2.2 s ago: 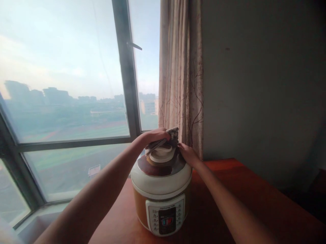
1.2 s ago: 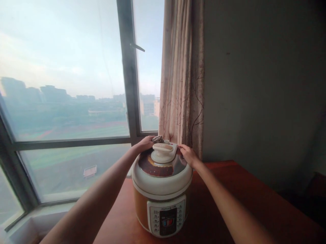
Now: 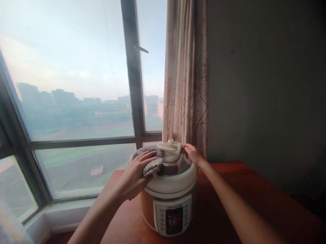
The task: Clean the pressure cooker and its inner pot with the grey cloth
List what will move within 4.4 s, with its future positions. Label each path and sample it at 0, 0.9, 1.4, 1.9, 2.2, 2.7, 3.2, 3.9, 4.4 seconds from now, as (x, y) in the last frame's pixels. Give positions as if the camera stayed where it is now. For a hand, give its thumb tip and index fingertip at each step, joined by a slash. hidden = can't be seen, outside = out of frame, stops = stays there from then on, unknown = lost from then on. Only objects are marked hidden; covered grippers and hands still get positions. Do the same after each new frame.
grey patterned cloth: (149, 161) (163, 137) (152, 143) (147, 162) (154, 175) (150, 158) (156, 139) (146, 163) (181, 178)
left hand: (153, 175)/(162, 159) (165, 142)/(164, 143) (155, 150)/(157, 148) (154, 179)/(159, 161) (162, 197)/(167, 169) (154, 161)/(158, 154) (161, 145)/(160, 143) (157, 176)/(160, 160) (198, 212)/(202, 176)

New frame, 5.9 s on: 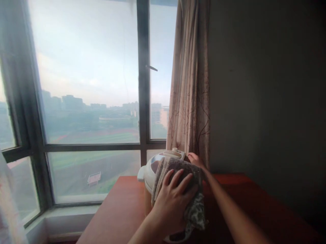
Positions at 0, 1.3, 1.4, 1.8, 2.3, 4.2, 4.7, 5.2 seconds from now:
grey patterned cloth: (181, 186) (158, 152) (156, 156) (161, 185) (182, 183) (205, 169) (207, 177) (209, 187)
left hand: (189, 216)/(197, 185) (160, 159)/(162, 155) (159, 163)/(162, 156) (171, 212)/(169, 181) (202, 216)/(207, 181) (142, 172)/(144, 166) stops
right hand: (188, 155)/(185, 155) (189, 154)/(186, 155) (189, 154)/(186, 155) (192, 151)/(189, 149) (197, 174)/(191, 164) (201, 161)/(195, 168) unknown

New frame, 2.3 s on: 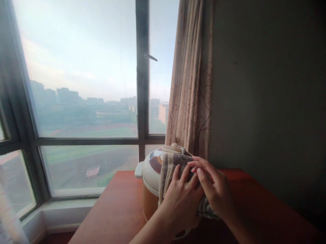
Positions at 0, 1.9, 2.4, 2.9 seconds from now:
grey patterned cloth: (182, 180) (204, 165) (206, 174) (208, 183)
left hand: (202, 213)/(208, 178) (139, 168)/(142, 162) stops
right hand: (199, 171)/(192, 161) (200, 157)/(194, 164) unknown

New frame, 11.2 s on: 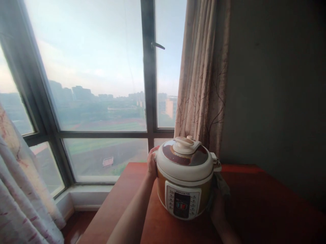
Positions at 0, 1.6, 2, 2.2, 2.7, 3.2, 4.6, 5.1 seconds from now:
grey patterned cloth: hidden (212, 173) (204, 165) (206, 170) (195, 202) (181, 199) hidden hidden
left hand: (156, 153)/(158, 149) (150, 159)/(152, 154) stops

